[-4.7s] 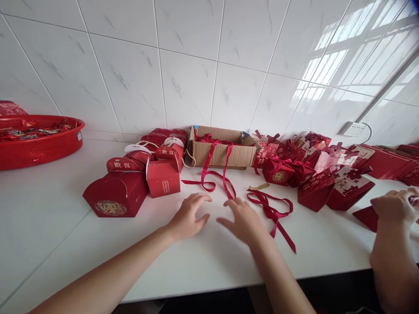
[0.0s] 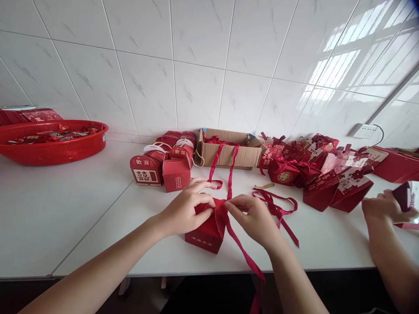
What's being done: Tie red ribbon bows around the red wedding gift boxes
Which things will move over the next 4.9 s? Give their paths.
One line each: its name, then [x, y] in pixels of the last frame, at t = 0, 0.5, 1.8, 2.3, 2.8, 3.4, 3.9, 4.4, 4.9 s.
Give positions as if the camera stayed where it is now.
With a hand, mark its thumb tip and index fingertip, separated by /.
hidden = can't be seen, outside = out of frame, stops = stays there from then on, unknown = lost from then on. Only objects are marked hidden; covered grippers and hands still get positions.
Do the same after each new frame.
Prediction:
red satin ribbon: [237, 240] [229, 232] [223, 222] [227, 235] [227, 234] [225, 220] [224, 219] [229, 210] [221, 214]
left hand: [210, 209]/[213, 214] [209, 197]/[215, 202] [182, 210]/[185, 202] [182, 210]/[181, 205] [189, 201]/[184, 215] [129, 228]/[119, 234] [194, 211]/[190, 221] [182, 205]/[180, 206] [185, 219]/[179, 224]
right hand: [225, 205]/[221, 211] [219, 193]/[212, 187] [205, 185]/[209, 195] [193, 200]/[194, 211] [194, 205]/[196, 216] [242, 237]/[238, 233] [234, 231]/[236, 240] [258, 211]/[269, 227] [248, 221]/[262, 231]

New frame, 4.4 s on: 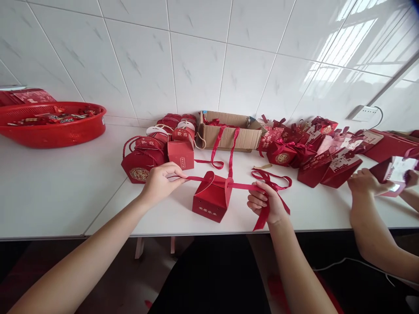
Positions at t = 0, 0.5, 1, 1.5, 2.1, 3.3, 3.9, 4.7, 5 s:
red satin ribbon: [229, 184] [222, 188] [226, 189] [227, 185] [228, 180] [232, 173] [231, 175] stops
left hand: [188, 178]/[185, 180] [191, 191]/[185, 196] [188, 208]/[185, 207] [178, 183]/[185, 179] [163, 152]/[170, 151] [226, 122]/[219, 124] [227, 125]/[214, 130] [218, 116]/[218, 111] [217, 117]/[217, 109]
right hand: [255, 183]/[264, 196] [246, 192]/[258, 200] [255, 191]/[255, 193] [249, 186]/[240, 196] [273, 165]/[270, 172] [268, 118]/[268, 122] [265, 120]/[266, 124] [264, 122]/[264, 123] [260, 125]/[261, 127]

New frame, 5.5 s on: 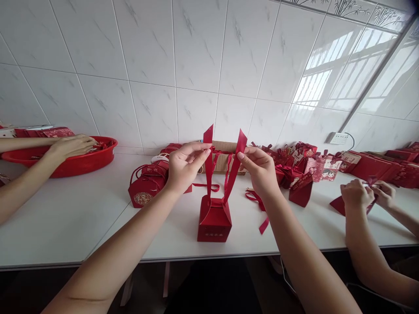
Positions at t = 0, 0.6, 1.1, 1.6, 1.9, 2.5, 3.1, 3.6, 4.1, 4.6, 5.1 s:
red satin ribbon: [224, 196] [225, 196] [225, 196] [224, 181] [221, 174] [216, 184] [223, 174] [218, 196] [216, 208] stops
left hand: [210, 152]/[210, 147] [215, 154]/[215, 148] [219, 154]/[212, 142] [227, 162]/[219, 151] [224, 164]/[218, 163] [217, 168]/[220, 166] [213, 178]/[216, 161] [179, 194]/[178, 194] [164, 215]/[158, 221] [205, 208]/[200, 204] [207, 206]/[198, 213]
right hand: [240, 155]/[241, 153] [240, 153]/[243, 153] [239, 153]/[242, 154] [227, 164]/[226, 166] [226, 164]/[222, 158] [228, 180]/[216, 183] [238, 178]/[233, 175] [264, 190]/[263, 195] [271, 223]/[270, 224] [228, 207]/[232, 213] [224, 207]/[235, 218]

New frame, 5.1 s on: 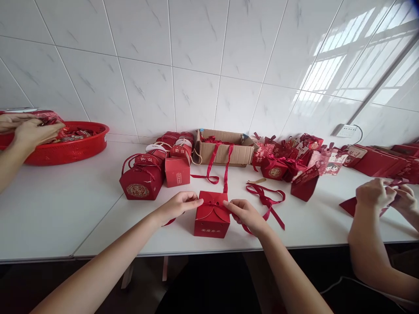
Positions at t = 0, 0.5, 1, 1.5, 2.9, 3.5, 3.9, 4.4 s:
left hand: [204, 201]/[195, 207] [204, 197]/[192, 205] [203, 195]/[192, 204] [199, 198]/[189, 207] [213, 195]/[214, 194] [212, 193]/[206, 191] [204, 196]/[195, 205] [204, 197]/[196, 206]
right hand: [224, 202]/[235, 214] [223, 200]/[234, 210] [224, 200]/[235, 211] [227, 202]/[238, 210] [216, 199]/[214, 203] [217, 199]/[216, 202] [216, 204]/[213, 207] [213, 200]/[213, 205]

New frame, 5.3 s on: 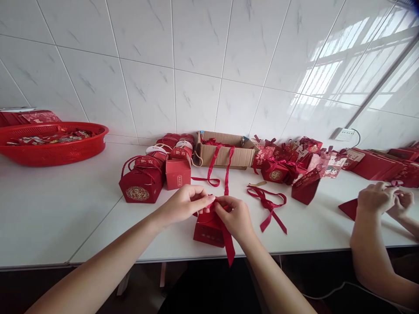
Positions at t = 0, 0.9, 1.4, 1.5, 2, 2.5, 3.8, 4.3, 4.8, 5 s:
red satin ribbon: [217, 210] [220, 201] [216, 202] [216, 200] [217, 202] [217, 203] [215, 206] [213, 208] stops
left hand: [217, 197]/[207, 208] [214, 202]/[213, 202] [215, 203]/[212, 203] [214, 202]/[211, 202] [214, 203]/[211, 203] [215, 206]/[215, 202] [211, 209]/[215, 203] [208, 212]/[208, 211] [209, 209]/[211, 209] [208, 208]/[212, 209]
right hand: [216, 204]/[212, 204] [218, 202]/[222, 212] [219, 202]/[217, 203] [218, 204]/[215, 200] [219, 204]/[216, 207] [218, 206]/[217, 213] [217, 210]/[214, 214] [215, 213]/[211, 213] [230, 214]/[224, 208] [237, 216]/[225, 218]

